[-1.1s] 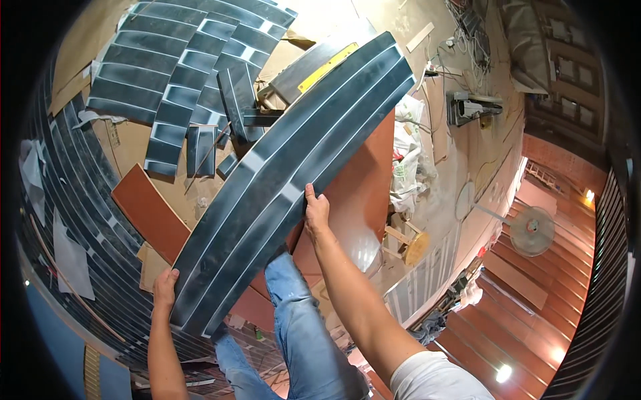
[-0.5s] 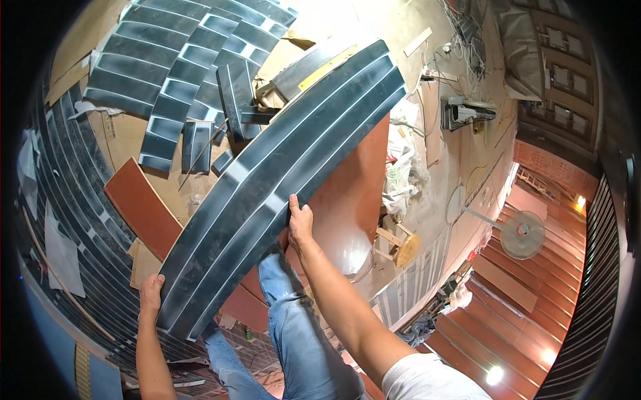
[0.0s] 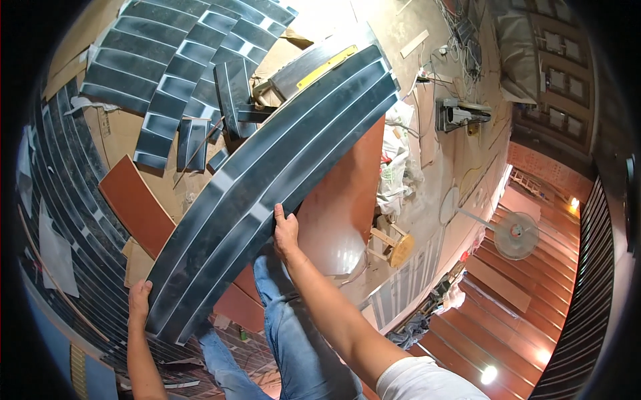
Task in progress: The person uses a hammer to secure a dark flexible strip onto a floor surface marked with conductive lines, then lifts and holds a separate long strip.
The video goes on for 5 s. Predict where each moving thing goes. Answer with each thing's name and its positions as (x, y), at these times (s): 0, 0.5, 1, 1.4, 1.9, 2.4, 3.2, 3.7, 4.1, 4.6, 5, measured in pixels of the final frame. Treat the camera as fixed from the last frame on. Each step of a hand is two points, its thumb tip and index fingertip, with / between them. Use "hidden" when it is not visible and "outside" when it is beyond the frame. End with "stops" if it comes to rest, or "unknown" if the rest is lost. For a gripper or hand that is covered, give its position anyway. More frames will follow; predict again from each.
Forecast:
long dark panel with white lines: (251, 199) (259, 195) (267, 190) (268, 190) (261, 200) (243, 212) (246, 213) (241, 218) (238, 222) stops
left hand: (149, 278)/(149, 286) (152, 277)/(152, 285) (158, 272)/(158, 280) (158, 275)/(156, 283) (154, 284)/(152, 291) (147, 292)/(147, 297) (149, 295)/(149, 299) (148, 298)/(145, 307) (147, 302)/(144, 310) stops
right hand: (280, 204)/(278, 218) (288, 201)/(284, 211) (299, 191)/(295, 201) (296, 196)/(292, 203) (286, 206)/(283, 219) (272, 217)/(271, 231) (273, 219)/(273, 231) (268, 224)/(268, 236) (265, 228)/(264, 239) (262, 232)/(263, 243) (261, 234)/(261, 243)

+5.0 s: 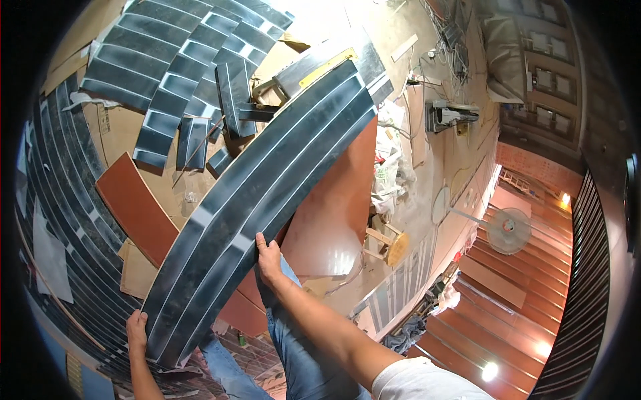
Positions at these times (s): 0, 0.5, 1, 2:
long dark panel with white lines: (231, 227) (245, 203) (244, 203) (253, 228)
left hand: (144, 313)/(141, 321) (137, 325)/(134, 333) (126, 397)/(125, 398) outside
right hand: (257, 234)/(257, 243) (303, 209)/(292, 225) (382, 69)/(377, 74) (402, 117)/(387, 118)

